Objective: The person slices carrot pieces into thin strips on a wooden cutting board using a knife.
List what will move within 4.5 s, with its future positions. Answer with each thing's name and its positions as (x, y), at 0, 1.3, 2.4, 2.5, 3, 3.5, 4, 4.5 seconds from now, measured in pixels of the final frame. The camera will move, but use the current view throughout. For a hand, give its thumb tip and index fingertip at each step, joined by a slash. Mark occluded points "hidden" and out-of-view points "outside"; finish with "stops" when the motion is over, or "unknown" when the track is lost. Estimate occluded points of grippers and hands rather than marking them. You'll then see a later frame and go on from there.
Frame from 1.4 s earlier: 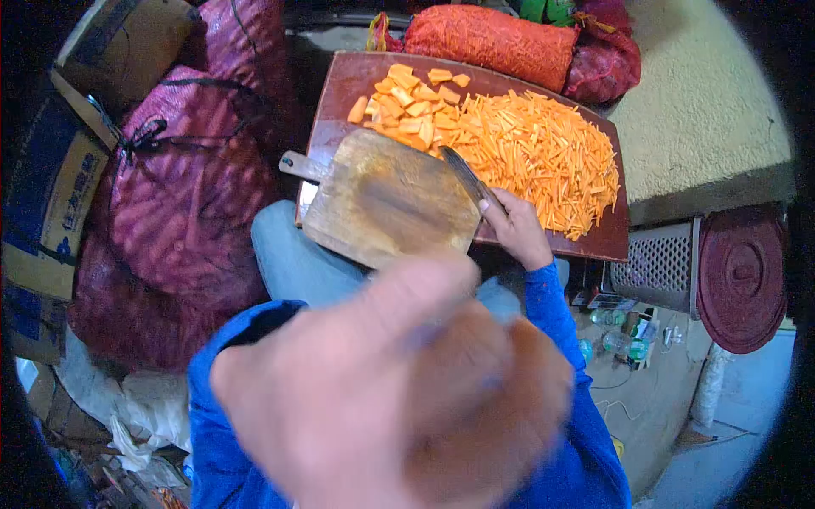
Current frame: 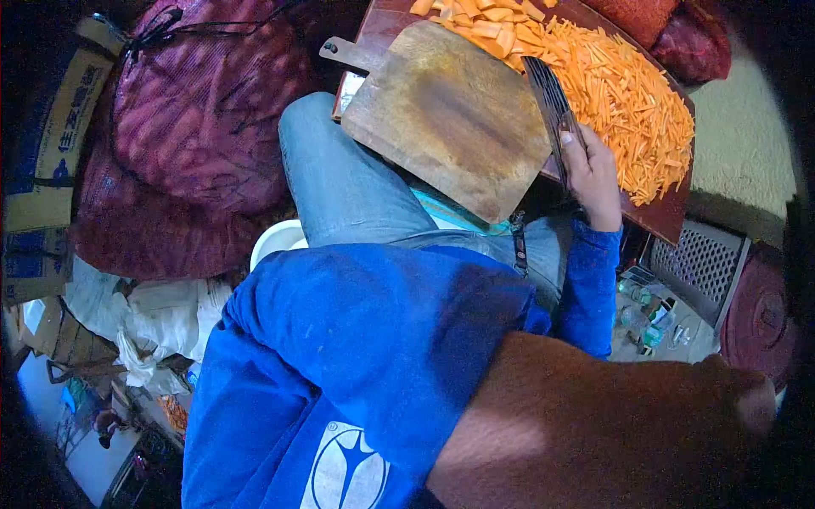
cleaver knife with wooden handle: (555, 112) (552, 107) (545, 112) (544, 114) (526, 127) (490, 145) (471, 116) (466, 113)
oblong carrot piece: (422, 6) (422, 6) outside outside (463, 114) (456, 110) (455, 114) (462, 118)
left hand: (570, 390)/(616, 356) (471, 133)/(471, 116) outside outside (442, 131)/(457, 115) (446, 139)/(460, 115) (446, 138)/(454, 114) (451, 131)/(455, 116)
right hand: (563, 134)/(561, 134) (564, 141)/(565, 122) (547, 144)/(560, 120) (546, 147)/(559, 123) (542, 161)/(545, 135) (506, 202)/(513, 157) (489, 156)/(488, 123) (480, 156)/(485, 123)

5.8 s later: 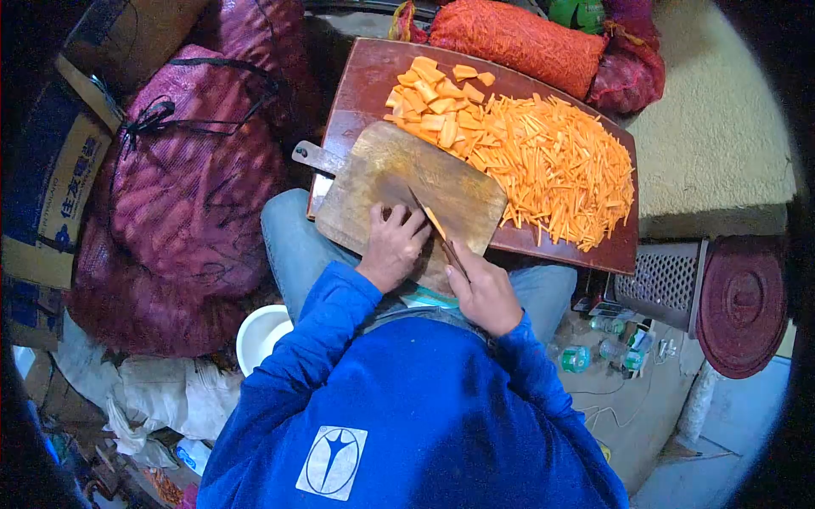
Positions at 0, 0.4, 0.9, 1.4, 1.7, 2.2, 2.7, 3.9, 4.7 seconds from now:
cleaver knife with wooden handle: (439, 233) (447, 229) (452, 252) (451, 239) (438, 221) (435, 221) (442, 225) (443, 247) (495, 227)
left hand: (419, 246)/(428, 224) (420, 243)/(427, 223) (420, 244)/(426, 229) (420, 245)/(427, 225) (422, 242)/(429, 223) (420, 241)/(425, 222) (416, 244)/(424, 221) (395, 213)/(395, 207) (452, 168)/(447, 151)
right hand: (450, 271)/(455, 237) (457, 266)/(460, 231) (462, 295)/(468, 262) (462, 275)/(466, 242) (449, 254)/(450, 227) (445, 252)/(446, 222) (452, 254)/(451, 230) (467, 273)/(467, 246) (501, 259)/(505, 235)

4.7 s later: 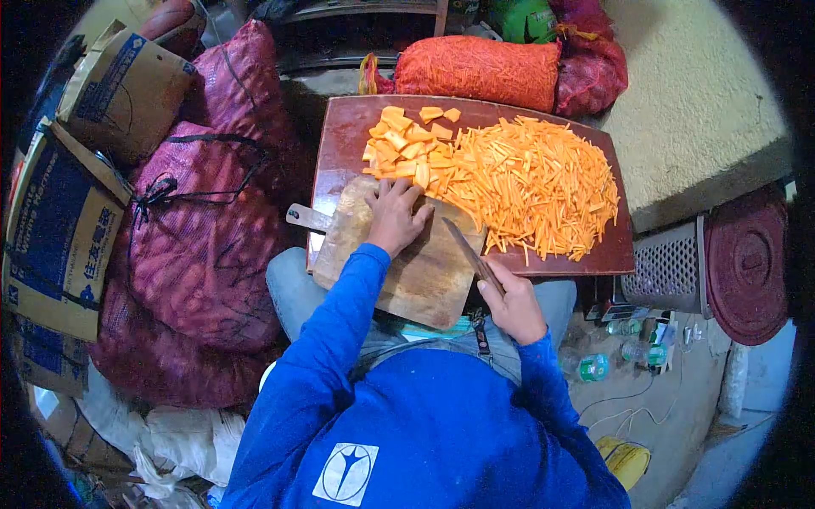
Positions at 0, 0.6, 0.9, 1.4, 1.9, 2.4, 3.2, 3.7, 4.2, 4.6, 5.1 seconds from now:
cleaver knife with wooden handle: (472, 256) (467, 267) (466, 268) (464, 268) (471, 264) (439, 270) (414, 255) (420, 263) (427, 270) (423, 270) (419, 271)
short carrot slab: hidden hidden hidden (422, 169) (420, 248) stops
left hand: (429, 208)/(421, 193) (417, 194)/(415, 177) (422, 190)/(422, 167) (412, 180)/(414, 169) (408, 248)/(409, 237) (401, 277)/(414, 255) (406, 282)/(413, 264) (405, 281)/(409, 259) stops
right hand: (482, 285)/(483, 262) (484, 299)/(484, 272) (479, 301)/(481, 275) (477, 305)/(477, 275) (483, 295)/(483, 264) (457, 305)/(458, 273) (432, 288)/(429, 258) (440, 297)/(439, 262) (446, 305)/(446, 275) (441, 302)/(439, 273) (436, 301)/(435, 272)

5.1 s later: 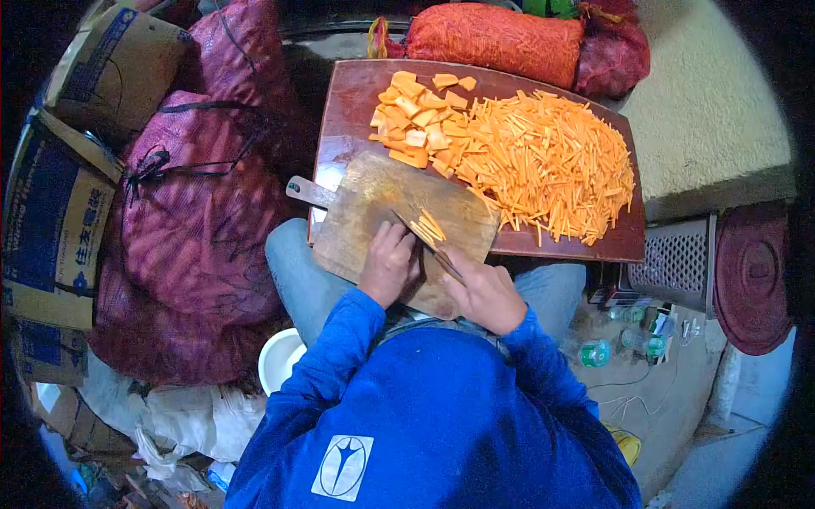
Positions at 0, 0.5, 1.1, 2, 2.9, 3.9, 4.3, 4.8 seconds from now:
cleaver knife with wooden handle: (429, 248) (442, 257) (499, 209) (501, 219) (499, 220) (512, 246) stops
flat squarish carrot piece: hidden hidden hidden hidden (428, 132) (411, 235) stops
left hand: (411, 255)/(414, 237) (406, 237)/(404, 236) (419, 217)/(415, 213) (434, 145)/(432, 131) (433, 143)/(431, 126) (416, 248)/(411, 225) stops
right hand: (447, 281)/(446, 250) (457, 289)/(454, 261) (495, 242)/(499, 218) (480, 253)/(485, 226) (478, 255)/(484, 227) (517, 279)/(538, 241) (558, 294)/(567, 289) (560, 279)/(576, 264)

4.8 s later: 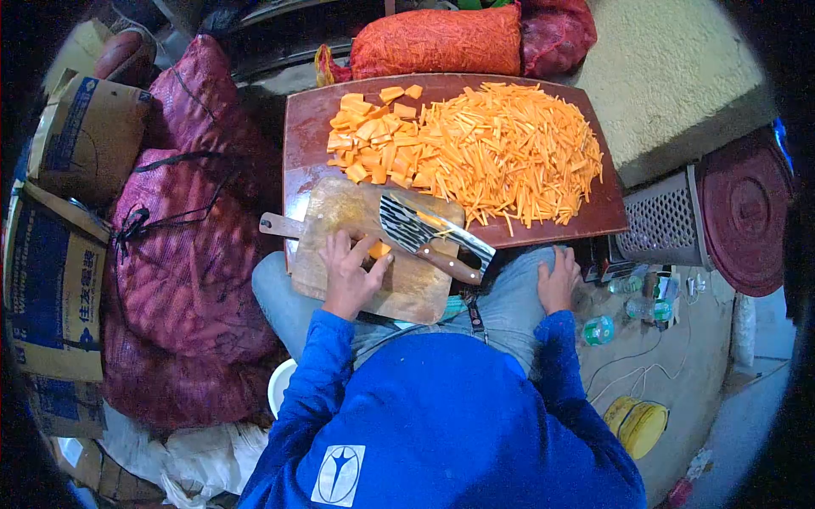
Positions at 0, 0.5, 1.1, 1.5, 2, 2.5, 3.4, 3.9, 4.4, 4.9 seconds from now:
left hand: (385, 259)/(377, 241) (444, 237)/(433, 193) (416, 177)/(396, 141) (402, 185)/(389, 156) (434, 200)/(430, 162) (389, 192)/(375, 162) (344, 237)/(341, 215) (381, 265)/(370, 245) stops
right hand: (542, 264)/(556, 246) (474, 281)/(485, 252) (470, 285)/(469, 268) (469, 284)/(469, 266) (467, 286)/(469, 267) (465, 286)/(466, 268) (521, 286)/(531, 259) stops

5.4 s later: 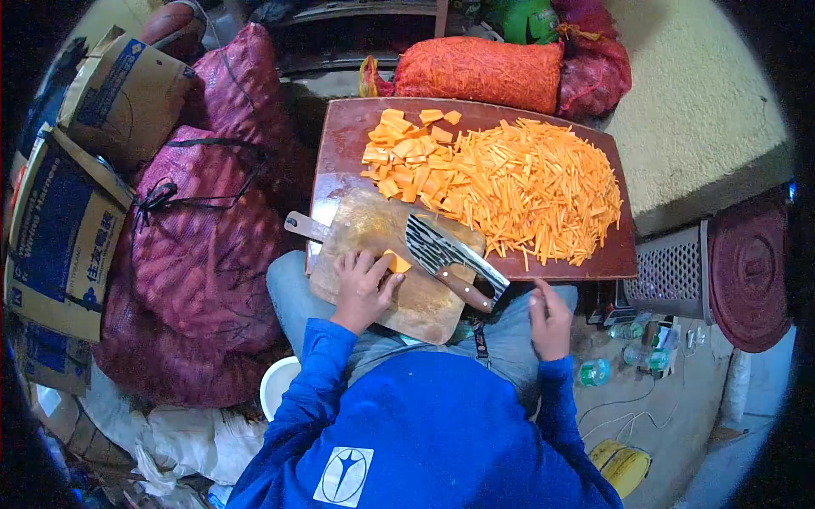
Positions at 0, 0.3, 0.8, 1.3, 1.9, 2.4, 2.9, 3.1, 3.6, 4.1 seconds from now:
cleaver knife with wooden handle: (450, 260) (449, 256) (450, 255) (436, 273) (429, 274) (443, 288) (435, 283) (429, 276) (433, 283) (426, 276)
flat squarish carrot piece: (396, 262) (413, 266) (415, 265) (415, 262) (418, 267) (422, 267) (421, 267) (419, 264) (420, 266) (413, 261)
left hand: (399, 278)/(392, 260) (410, 283)/(407, 267) (419, 278)/(415, 265) (412, 283)/(417, 264) (408, 286)/(417, 266) (405, 285)/(414, 265) (404, 283)/(411, 268) stops
right hand: (528, 305)/(536, 286) (459, 312)/(452, 280) (464, 292)/(451, 266) (453, 312)/(455, 276) (445, 308)/(443, 275) (458, 322)/(457, 290) (453, 316)/(451, 284) (445, 308)/(443, 278) stops

